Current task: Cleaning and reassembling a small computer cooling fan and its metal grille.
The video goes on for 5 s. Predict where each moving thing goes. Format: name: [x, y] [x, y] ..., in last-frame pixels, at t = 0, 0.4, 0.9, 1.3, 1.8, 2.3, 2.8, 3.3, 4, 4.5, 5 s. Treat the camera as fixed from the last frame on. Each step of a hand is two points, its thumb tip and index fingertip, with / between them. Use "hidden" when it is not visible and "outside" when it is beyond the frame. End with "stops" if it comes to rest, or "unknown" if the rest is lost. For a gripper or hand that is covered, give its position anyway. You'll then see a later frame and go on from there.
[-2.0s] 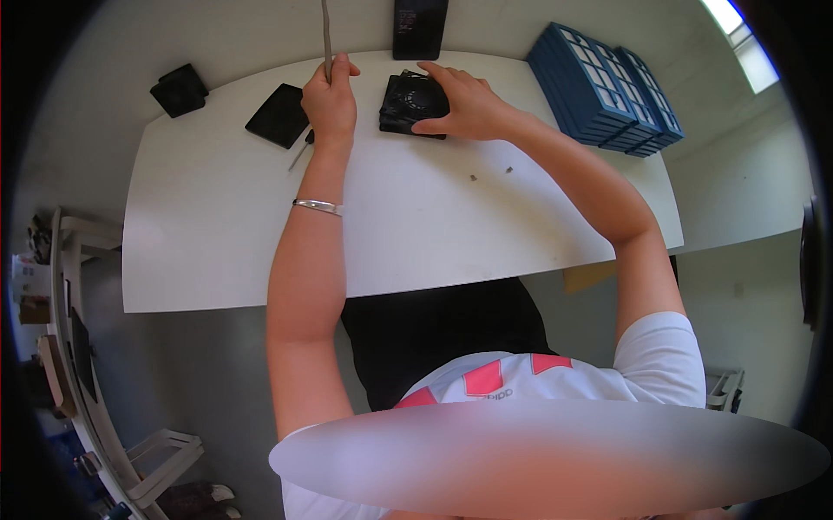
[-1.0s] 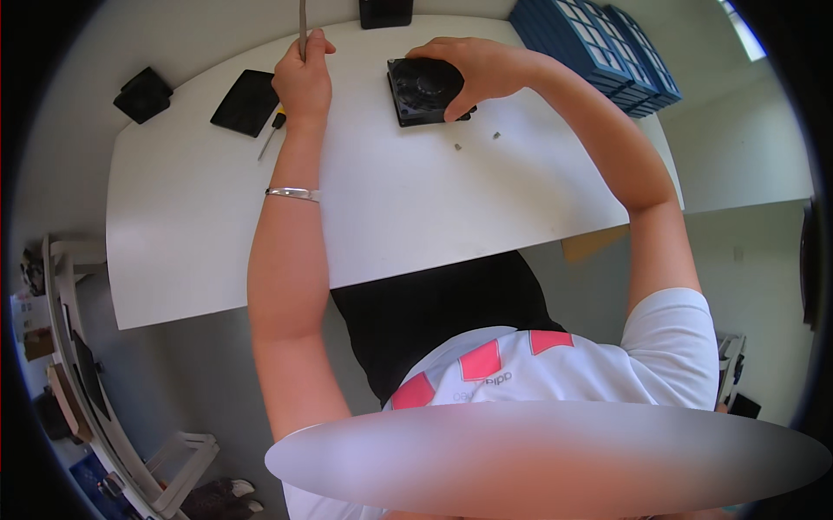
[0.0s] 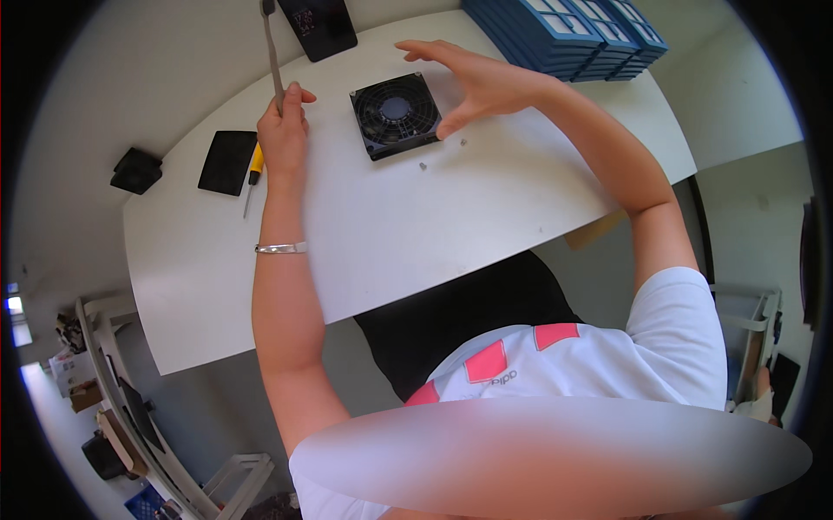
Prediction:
gray cleaning toothbrush: [273, 58] [301, 59] [292, 58] [295, 66] [301, 63] [358, 64] [383, 81] [312, 53] [308, 72] [339, 72] [340, 70]
black fan grille: [394, 109] [392, 112] [409, 64] [407, 86] [399, 110] [405, 108] [403, 108] [401, 107] [407, 106] stops
left hand: [294, 82]/[312, 102] [320, 85]/[333, 106] [311, 85]/[329, 102] [314, 85]/[331, 102] [318, 84]/[335, 102] [351, 94]/[345, 124] [373, 114]/[348, 135] [316, 85]/[321, 118] [338, 97]/[338, 72] [396, 162]/[363, 88] [399, 157]/[364, 88]
right hand: [443, 134]/[403, 47] [431, 148]/[401, 63] [436, 100]/[428, 30] [438, 117]/[426, 41] [437, 143]/[407, 70] [442, 143]/[413, 64] [439, 144]/[416, 63] [452, 125]/[427, 65] [446, 140]/[416, 73] [448, 144]/[415, 66] [457, 149]/[416, 61]

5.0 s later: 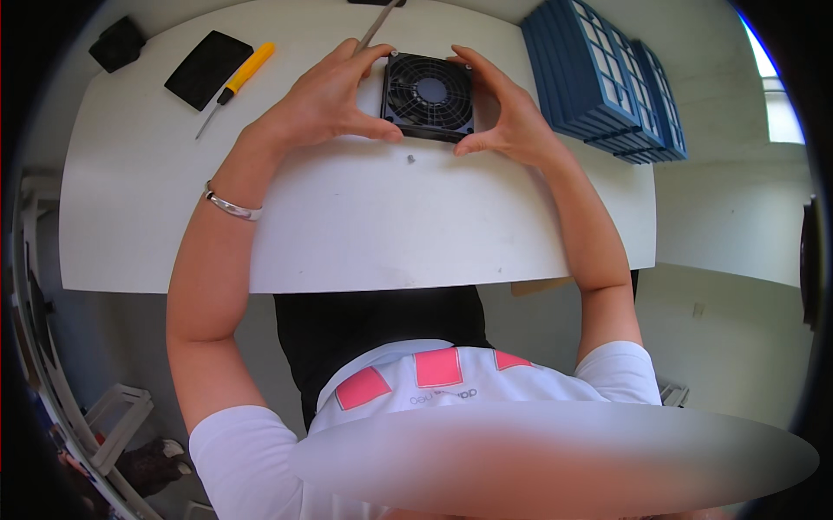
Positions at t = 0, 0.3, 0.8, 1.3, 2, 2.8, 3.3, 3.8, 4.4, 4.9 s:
gray cleaning toothbrush: [377, 22] [379, 20] [379, 19] [368, 14] [360, 18] [350, 36] [350, 35] [350, 35] [358, 21] [358, 21]
black square cooling fan: [428, 97] [430, 99] [429, 100] [414, 95] stops
black fan grille: [431, 90] [431, 91] [429, 92] [412, 87] [407, 83] [409, 83] [415, 85] [413, 83] stops
small silver screw: [465, 153] [465, 153] [465, 153] [465, 153] [465, 153] [465, 153] [465, 153] [465, 153] [475, 155] [467, 113]
left hand: [388, 137]/[390, 51] [384, 134]/[391, 54] [379, 136]/[389, 56] [365, 126]/[376, 49] [363, 124]/[371, 47] [362, 134]/[375, 50] [359, 141]/[363, 46] [364, 125]/[375, 47] stops
right hand: [452, 155]/[458, 51] [453, 140]/[454, 53] [453, 141]/[452, 53] [482, 104]/[482, 69] [480, 138]/[479, 130] [436, 137]/[452, 50] [444, 137]/[453, 46] [452, 123]/[461, 48] [477, 156]/[477, 146] [470, 118]/[467, 109]

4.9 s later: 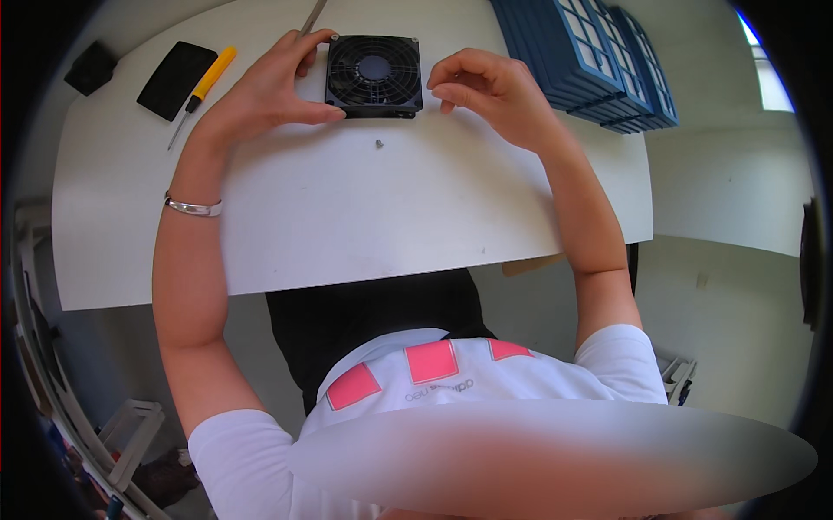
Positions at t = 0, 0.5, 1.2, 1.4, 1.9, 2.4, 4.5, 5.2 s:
small silver screw: [429, 90] [412, 107] [411, 103] [411, 104] [411, 105] [414, 103] [408, 107] [407, 107]
right hand: [439, 96]/[435, 87] [421, 104]/[421, 101] [425, 107]/[422, 97] [426, 110]/[423, 97] [430, 110]/[423, 94] [433, 105]/[429, 93] [430, 107]/[432, 101] [429, 107]/[436, 100]

